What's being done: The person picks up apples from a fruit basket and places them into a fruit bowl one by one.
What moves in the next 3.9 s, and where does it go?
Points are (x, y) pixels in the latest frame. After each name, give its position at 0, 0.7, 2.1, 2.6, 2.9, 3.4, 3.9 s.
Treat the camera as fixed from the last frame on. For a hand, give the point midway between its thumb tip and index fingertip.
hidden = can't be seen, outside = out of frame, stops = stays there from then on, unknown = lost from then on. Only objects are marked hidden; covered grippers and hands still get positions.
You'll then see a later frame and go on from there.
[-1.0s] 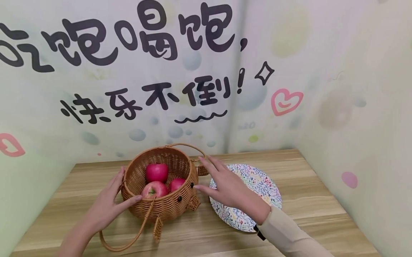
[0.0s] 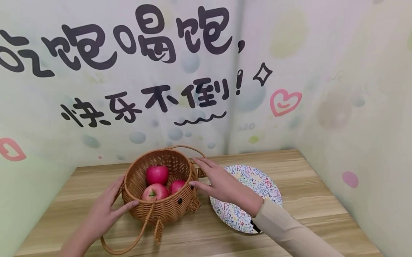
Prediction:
right hand: (191, 170) (185, 168) (170, 166) (167, 164) (165, 163) (164, 161) (161, 160)

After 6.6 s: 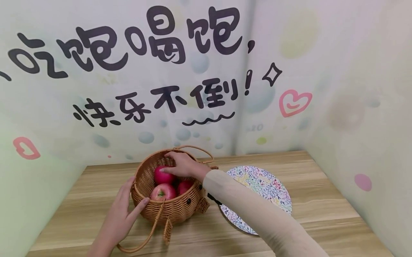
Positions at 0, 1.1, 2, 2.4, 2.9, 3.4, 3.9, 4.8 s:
right hand: (163, 162) (162, 164) (160, 169) stops

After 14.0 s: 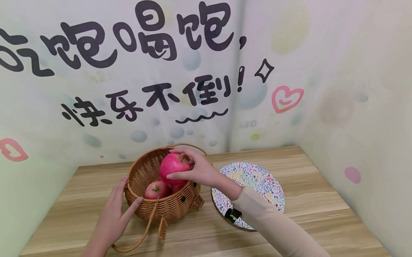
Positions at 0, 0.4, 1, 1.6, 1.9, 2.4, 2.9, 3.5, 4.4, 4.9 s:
red apple: (174, 168) (176, 168) (181, 168) (186, 169) (189, 169) (192, 170) (194, 171) (197, 171) (203, 170) (206, 170)
right hand: (169, 164) (170, 162) (175, 163) (180, 163) (184, 163) (188, 164) (190, 164) (193, 164) (200, 164) (204, 165)

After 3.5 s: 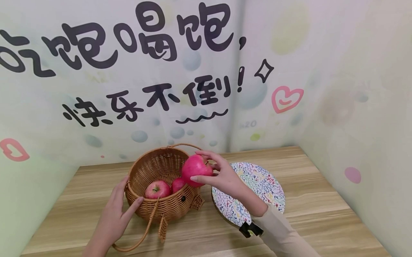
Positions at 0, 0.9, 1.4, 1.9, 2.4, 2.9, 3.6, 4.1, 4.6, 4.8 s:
red apple: (197, 171) (203, 170) (206, 170) (209, 171) (213, 171) (215, 172) (218, 172) (220, 173) stops
right hand: (193, 164) (200, 164) (204, 165) (207, 164) (210, 164) (213, 165) (216, 166) (218, 166) stops

